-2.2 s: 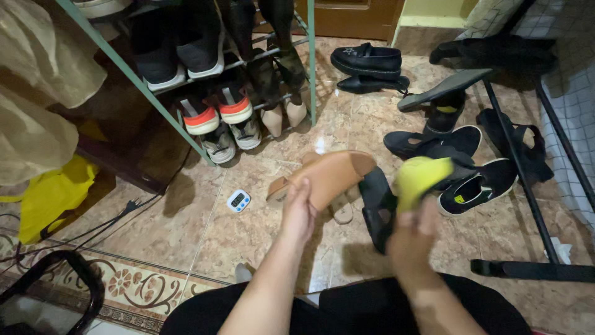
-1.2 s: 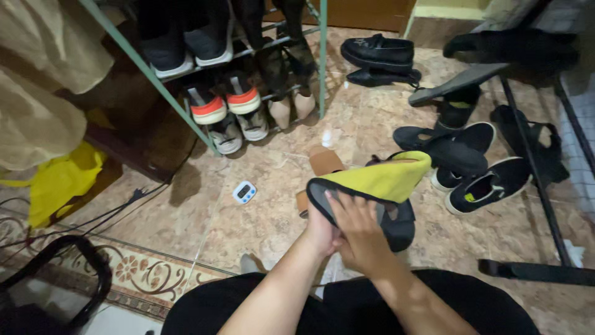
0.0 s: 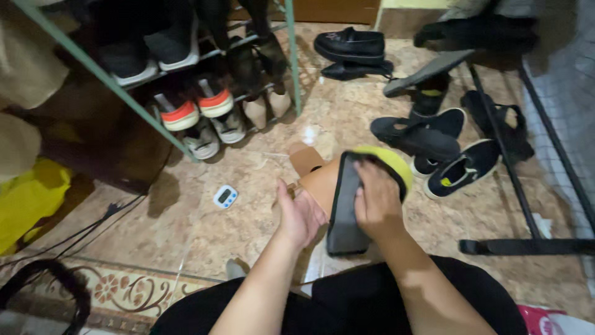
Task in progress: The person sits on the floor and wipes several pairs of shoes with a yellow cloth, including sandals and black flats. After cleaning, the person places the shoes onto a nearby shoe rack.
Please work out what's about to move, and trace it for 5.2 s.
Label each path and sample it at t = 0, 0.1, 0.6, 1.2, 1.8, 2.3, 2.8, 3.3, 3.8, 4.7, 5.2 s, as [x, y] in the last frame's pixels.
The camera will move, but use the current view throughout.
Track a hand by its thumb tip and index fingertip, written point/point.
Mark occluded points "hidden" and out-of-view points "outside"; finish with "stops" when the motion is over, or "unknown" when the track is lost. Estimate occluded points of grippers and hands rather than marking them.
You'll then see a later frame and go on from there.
tan heeled mule sandal: [319, 186] [328, 188] [326, 190] [323, 192] [310, 185] [315, 190] [305, 171] [315, 168] [337, 183] [362, 174] [327, 154]
yellow and grey cloth: [361, 195] [366, 194] [354, 188] [354, 195] [348, 189] [352, 191] [380, 178] [340, 183] [342, 224] [374, 220] [353, 175]
left hand: [276, 179]/[334, 172] [281, 180]/[339, 175] [281, 184]/[325, 182] [297, 178]/[333, 174] [271, 173]/[302, 168] [284, 175]/[307, 172] [264, 172]/[293, 161] [277, 176]/[310, 162] [303, 179]/[328, 173] [333, 197]/[334, 189] [310, 182]/[316, 176]
right hand: [359, 191]/[357, 166] [369, 184]/[375, 151] [311, 239]/[309, 199] [367, 183]/[374, 147] [349, 196]/[353, 185] [352, 200]/[350, 185] [405, 169]/[399, 157] [324, 214]/[339, 180] [346, 192]/[342, 185] [381, 168]/[371, 168] [335, 205]/[338, 204]

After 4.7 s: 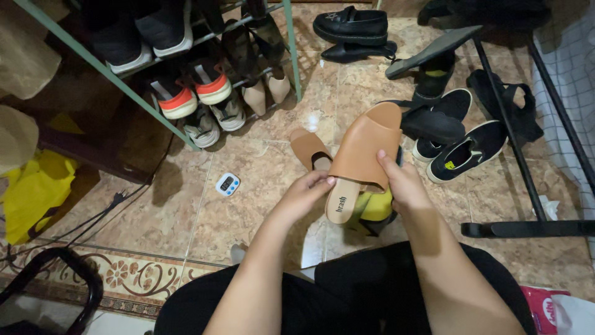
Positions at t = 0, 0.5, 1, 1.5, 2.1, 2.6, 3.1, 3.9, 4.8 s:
tan heeled mule sandal: [363, 158] [328, 139] [331, 135] [355, 176] [294, 147] [320, 136] [311, 162] [300, 161] [325, 166]
yellow and grey cloth: [375, 205] [354, 160] [325, 190] [392, 169] [374, 183] [325, 182] [346, 201] [327, 197] [374, 189]
left hand: [333, 182]/[334, 174] [310, 168]/[316, 161] [310, 164]/[320, 155] [334, 177]/[346, 179] [288, 157]/[296, 152] [313, 167]/[308, 162] [276, 173]/[309, 156] [262, 162]/[292, 145] [288, 163]/[320, 154]
right hand: [382, 153]/[372, 153] [335, 190]/[338, 189] [328, 224]/[323, 198] [399, 162]/[401, 136] [407, 151]/[392, 144] [327, 205]/[320, 182] [341, 215]/[323, 188] [306, 228]/[311, 204] [298, 236]/[312, 191]

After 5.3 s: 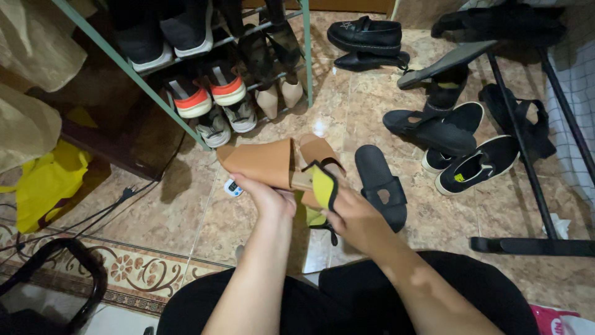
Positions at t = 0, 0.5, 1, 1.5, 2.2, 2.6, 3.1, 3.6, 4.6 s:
tan heeled mule sandal: [268, 166] [265, 165] [287, 166] [333, 152] [340, 145] [343, 190] [346, 149] [348, 211] [358, 214]
yellow and grey cloth: [321, 194] [323, 181] [375, 190] [367, 188] [357, 189] [373, 201] [360, 193] [387, 205] [395, 167]
left hand: [230, 176]/[254, 150] [231, 180]/[257, 153] [257, 163]/[274, 144] [320, 173]/[344, 168] [312, 175]/[341, 173] [319, 174]/[349, 175] [316, 176]/[342, 173] [334, 183]/[360, 187] [331, 181]/[361, 189]
right hand: [326, 213]/[320, 197] [329, 207]/[325, 193] [424, 160]/[409, 159] [331, 218]/[337, 189] [311, 240]/[307, 215] [355, 188]/[378, 153] [316, 227]/[315, 192] [383, 178]/[400, 139] [417, 159]/[416, 160]

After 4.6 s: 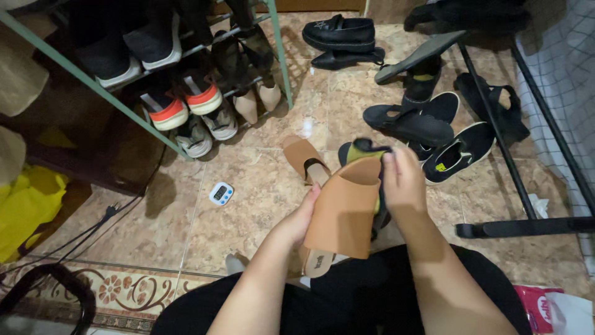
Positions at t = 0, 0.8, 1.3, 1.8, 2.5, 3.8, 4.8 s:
tan heeled mule sandal: [342, 212] [335, 203] [318, 149] [329, 190] [324, 188] [310, 186] [275, 182]
yellow and grey cloth: [372, 163] [380, 169] [322, 192] [358, 182] [347, 168] [344, 201] [334, 230]
left hand: [313, 182]/[343, 187] [309, 176]/[340, 179] [303, 171]/[333, 165] [300, 174]/[328, 173] [298, 175]/[324, 174] [275, 178]/[304, 165] [256, 171]/[277, 171]
right hand: [392, 152]/[392, 154] [402, 147]/[395, 142] [305, 232]/[306, 229] [356, 171]/[349, 169] [338, 183]/[338, 159] [348, 180]/[332, 178] [317, 229]/[326, 234]

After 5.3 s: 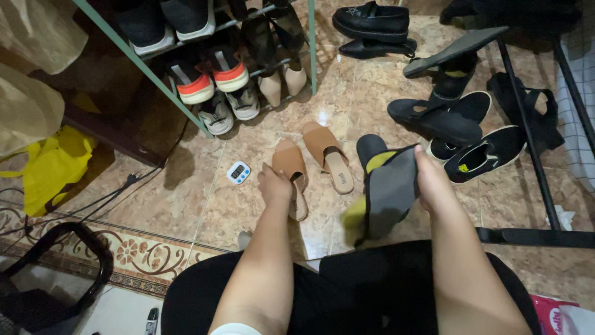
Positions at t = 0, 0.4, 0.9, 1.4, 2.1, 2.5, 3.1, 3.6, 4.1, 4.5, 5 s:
tan heeled mule sandal: [327, 155] [327, 155] [315, 150] [335, 164] [337, 173] [347, 161] [319, 157] outside [242, 294] outside [337, 282]
yellow and grey cloth: [385, 193] [398, 167] [401, 165] [403, 168] [381, 170] [371, 185] [349, 175] [334, 207] [416, 238] [338, 207] [384, 212]
left hand: [280, 170]/[265, 162] [338, 187]/[320, 186] [338, 184]/[322, 176] [334, 182]/[310, 170] [332, 180]/[329, 184] [343, 192]/[342, 196] [322, 171]/[326, 168] [293, 218]/[301, 202] [274, 211]/[275, 199] [316, 242]/[316, 217] [327, 221]/[324, 209]
right hand: [421, 147]/[404, 153] [465, 145]/[441, 135] [450, 144]/[428, 134] [448, 147]/[425, 136] [407, 153]/[395, 153] [337, 186]/[342, 191] [324, 232]/[335, 203] [333, 272]/[330, 248] [467, 257]/[456, 235] [304, 264]/[305, 229] [334, 235]/[332, 216]

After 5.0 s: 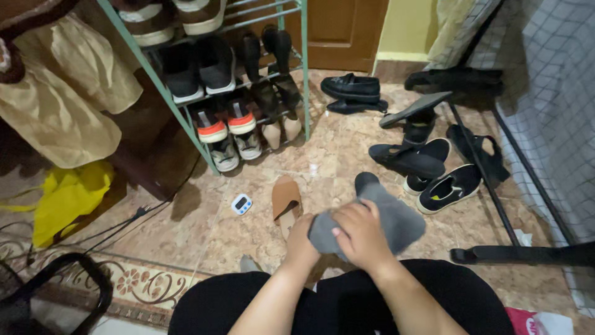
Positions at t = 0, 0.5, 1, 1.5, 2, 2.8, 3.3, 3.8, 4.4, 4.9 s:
tan heeled mule sandal: [286, 202] [286, 202] [286, 202] [286, 202] [286, 202] [286, 202] [286, 202] [291, 207] [314, 132] outside
tan heeled mule sandal: [342, 214] [345, 214] [350, 216] [356, 218] [343, 217] [323, 207] [334, 203] [305, 173] stops
yellow and grey cloth: [372, 223] [363, 206] [336, 211] [360, 225] [367, 225] [374, 254] [374, 254] [374, 254] hidden hidden
left hand: [327, 233]/[324, 224] [330, 234]/[328, 230] [334, 230]/[333, 210] [338, 233]/[329, 232] [330, 227]/[323, 230] [316, 222]/[317, 227] [283, 218]/[285, 211] [273, 194]/[271, 195] [259, 184]/[258, 176] [299, 199]/[298, 180]
right hand: [334, 232]/[332, 218] [363, 204]/[360, 185] [313, 239]/[305, 213] [375, 192]/[376, 184] [372, 206]/[366, 186] [330, 229]/[331, 224] [347, 226]/[349, 210] [285, 250]/[292, 221] [316, 170]/[332, 155] [245, 9]/outside

